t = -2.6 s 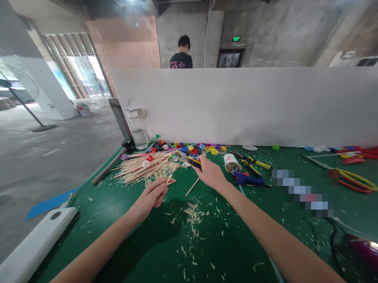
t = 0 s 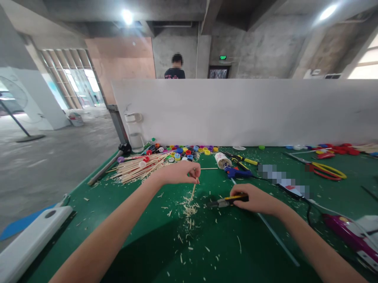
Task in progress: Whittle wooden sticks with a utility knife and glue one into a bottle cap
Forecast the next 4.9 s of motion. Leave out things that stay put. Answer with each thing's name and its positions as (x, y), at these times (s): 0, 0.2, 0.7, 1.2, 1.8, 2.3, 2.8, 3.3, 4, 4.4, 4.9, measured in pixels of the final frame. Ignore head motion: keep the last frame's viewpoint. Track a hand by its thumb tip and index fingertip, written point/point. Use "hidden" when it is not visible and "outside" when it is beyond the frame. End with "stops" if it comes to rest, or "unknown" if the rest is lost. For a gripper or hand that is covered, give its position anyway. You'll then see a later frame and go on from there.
yellow and black utility knife: (230, 200) (230, 199) (219, 194) (214, 191) stops
right hand: (235, 202)/(232, 202) (234, 200)/(232, 200) (224, 197)/(219, 195) (218, 195)/(214, 192) (216, 195)/(213, 192) stops

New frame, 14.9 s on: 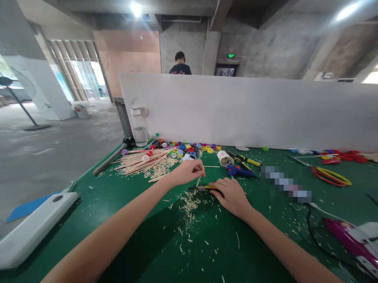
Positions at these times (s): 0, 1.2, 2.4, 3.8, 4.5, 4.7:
yellow and black utility knife: (210, 189) (209, 188) (211, 185) (212, 181) stops
short wooden stick: (198, 181) (199, 180) (195, 176) (186, 174) (168, 184) (172, 183)
left hand: (204, 172)/(202, 174) (206, 175)/(201, 177) (200, 169)/(196, 171) (196, 166)/(196, 171) (185, 177)/(184, 174) (184, 177)/(182, 174)
right hand: (212, 190)/(210, 187) (212, 189)/(212, 188) (212, 187)/(211, 185) (214, 184)/(212, 183) (217, 182)/(212, 173) (220, 182)/(216, 170)

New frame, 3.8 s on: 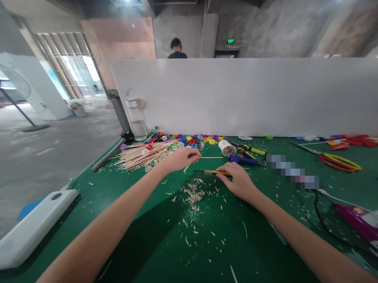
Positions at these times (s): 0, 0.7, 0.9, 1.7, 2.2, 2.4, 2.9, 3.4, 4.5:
short wooden stick: (188, 166) (171, 177) (174, 176) stops
blue bottle cap: hidden hidden hidden hidden (195, 147) (209, 197) (206, 200) stops
blue hot glue gun with glue stick: (239, 159) (239, 159) (239, 159) (237, 159) (237, 159) (236, 160) (236, 159) (242, 155) (253, 155)
left hand: (199, 157)/(199, 163) (187, 169)/(186, 166) (187, 169)/(184, 166) (190, 139)/(187, 137) (199, 151)/(198, 144) (219, 201)/(213, 189) (211, 209)/(206, 198) (208, 206)/(207, 194) (202, 210)/(203, 193)
right hand: (218, 174)/(216, 174) (221, 173)/(215, 164) (224, 172)/(220, 160) (253, 169)/(241, 157) (250, 165)/(239, 156) (246, 164)/(239, 155) (243, 161)/(238, 154) (250, 158)/(244, 154) (253, 162)/(254, 169)

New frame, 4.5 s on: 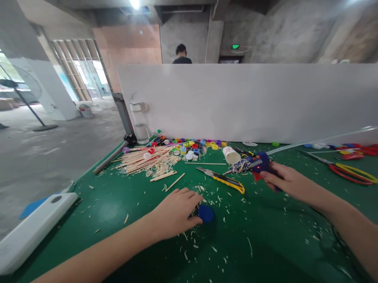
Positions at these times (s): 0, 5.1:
blue hot glue gun with glue stick: (258, 164) (221, 194)
right hand: (258, 172)/(259, 179) (229, 202)/(231, 198)

